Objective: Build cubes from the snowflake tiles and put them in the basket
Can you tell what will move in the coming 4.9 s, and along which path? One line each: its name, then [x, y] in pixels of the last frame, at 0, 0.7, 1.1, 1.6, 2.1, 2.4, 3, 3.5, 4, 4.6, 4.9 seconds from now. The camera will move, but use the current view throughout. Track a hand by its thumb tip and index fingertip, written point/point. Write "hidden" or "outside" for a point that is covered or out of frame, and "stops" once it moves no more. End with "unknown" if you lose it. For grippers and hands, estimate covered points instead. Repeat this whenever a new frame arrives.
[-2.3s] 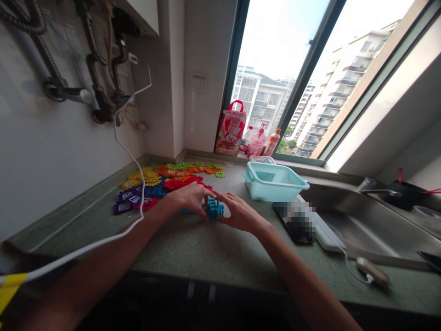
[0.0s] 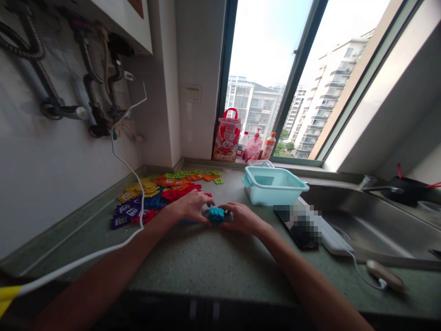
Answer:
teal snowflake tile stack: [216, 214] [221, 213] [220, 213] [221, 212] [221, 211] [221, 210] [222, 210] [222, 210] [223, 210] [240, 178] [263, 167]
left hand: [210, 225]/[213, 209] [212, 221]/[210, 221] [211, 216]/[211, 209] [212, 216]/[219, 203] [215, 220]/[220, 191] [215, 226]/[223, 192] [211, 208]/[218, 182] [184, 217]/[188, 205] stops
right hand: [221, 226]/[220, 212] [230, 220]/[230, 221] [233, 216]/[230, 217] [234, 217]/[233, 217] [220, 225]/[227, 218] [225, 223]/[224, 205] [223, 223]/[223, 197] [220, 223]/[220, 196] [224, 220]/[221, 197] [240, 187]/[241, 167] [260, 174]/[264, 159]

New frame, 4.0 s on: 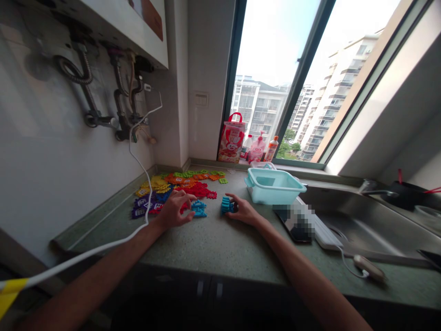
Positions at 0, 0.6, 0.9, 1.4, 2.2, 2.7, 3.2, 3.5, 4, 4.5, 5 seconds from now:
teal snowflake tile stack: [227, 206] [243, 179] [264, 169] [270, 174] [261, 179] stops
light blue snowflake tile stack: [198, 209] [198, 209] [198, 209] [198, 209] [198, 209] [198, 209] [199, 212] [218, 213] [216, 213] [218, 212] [221, 213]
left hand: [193, 212]/[196, 200] [194, 211]/[197, 200] [194, 211]/[197, 199] [195, 212]/[197, 198] [194, 209]/[195, 197] [193, 206]/[194, 197] [201, 219]/[205, 201] [221, 213]/[219, 198] [211, 220]/[217, 207] [215, 220]/[217, 206] [216, 218]/[217, 215]
right hand: [228, 215]/[225, 195] [242, 187]/[244, 169] [261, 175]/[265, 162] [265, 180]/[269, 171] [260, 185]/[259, 181] unknown

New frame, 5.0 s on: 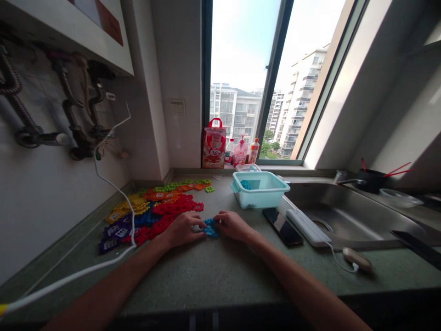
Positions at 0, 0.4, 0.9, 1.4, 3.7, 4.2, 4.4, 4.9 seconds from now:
light blue snowflake tile stack: [209, 228] [210, 227] [208, 225] [209, 220] [211, 217] [260, 179] [258, 184] [253, 186]
left hand: [205, 234]/[205, 230] [206, 234]/[205, 232] [205, 232]/[205, 231] [205, 234]/[206, 215] unknown
right hand: [216, 225]/[211, 223] [213, 223]/[212, 225] [213, 222]/[213, 222] [211, 231]/[211, 211] [217, 227]/[212, 211] [258, 182]/[263, 178] [257, 187]/[264, 186] [218, 200]/[215, 195]

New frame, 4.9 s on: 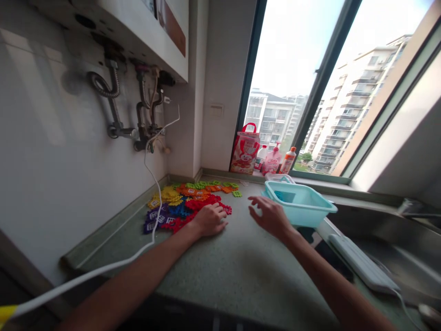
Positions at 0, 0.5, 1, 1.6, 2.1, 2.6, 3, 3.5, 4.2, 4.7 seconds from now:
small bunch of blue snowflake tiles: hidden hidden [181, 212] [184, 201] [234, 230] [232, 234] stops
left hand: [228, 225]/[224, 221] [187, 206]/[187, 208] [188, 214]/[179, 212] [185, 206]/[184, 198] [232, 232]/[242, 227] [196, 210]/[190, 211] [183, 210]/[184, 200] [191, 206]/[191, 196] [189, 206]/[194, 193] [191, 207]/[193, 192]
right hand: [253, 206]/[250, 200] [240, 228]/[235, 215] [242, 230]/[237, 217] [243, 232]/[237, 217] [239, 240]/[236, 225] [236, 244]/[234, 236] stops

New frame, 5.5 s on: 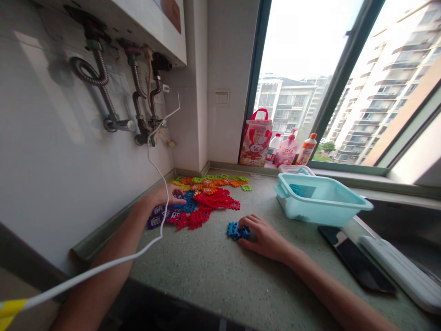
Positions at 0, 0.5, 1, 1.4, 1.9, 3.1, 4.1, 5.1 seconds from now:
stack of blue snowflake tiles: [189, 200] [190, 198] [190, 199] [190, 200] [188, 193] [234, 241] [235, 247] [238, 251]
blue snowflake tile: hidden hidden hidden hidden hidden hidden [181, 204] [188, 195]
left hand: [184, 204]/[183, 198] [197, 206]/[194, 196] [196, 203]/[190, 197] [193, 205]/[192, 197] [190, 197]/[188, 192] [230, 238]/[230, 239] [188, 197]/[184, 197] [190, 199]/[188, 192]
right hand: [241, 241]/[240, 232] [242, 241]/[239, 233] [242, 242]/[239, 232] [244, 240]/[241, 232] [247, 238]/[245, 229] [237, 253]/[229, 226] [239, 257]/[229, 238] [238, 267]/[235, 236]

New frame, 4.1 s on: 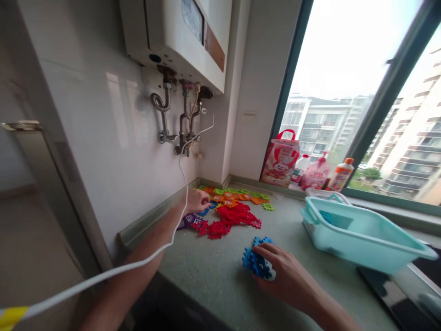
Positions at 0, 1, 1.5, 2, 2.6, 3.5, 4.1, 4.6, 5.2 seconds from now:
small bunch of blue snowflake tiles: [262, 245] [265, 244] [289, 243] [279, 245] [265, 243] [292, 243] [292, 244] [270, 245] [269, 246]
stack of blue snowflake tiles: [256, 264] [260, 268] [260, 268] [260, 268] [260, 268] [265, 272] [262, 267] stops
blue snowflake tile: [205, 210] [212, 203] [251, 241] [257, 247] [263, 247] [272, 246] [272, 246] hidden hidden
left hand: [212, 204]/[208, 204] [213, 207]/[211, 200] [253, 251]/[258, 239] [250, 259]/[253, 239] [248, 279]/[255, 261] [262, 291]/[265, 264] [259, 272]/[258, 256] [251, 251]/[251, 240] [216, 208]/[211, 205]
right hand: [260, 275]/[249, 253] [259, 284]/[256, 251] [281, 248]/[284, 236] [272, 253]/[269, 237] [262, 250]/[258, 240] [297, 253]/[292, 243] [294, 251]/[291, 242] [276, 254]/[269, 243] [272, 255]/[267, 239]

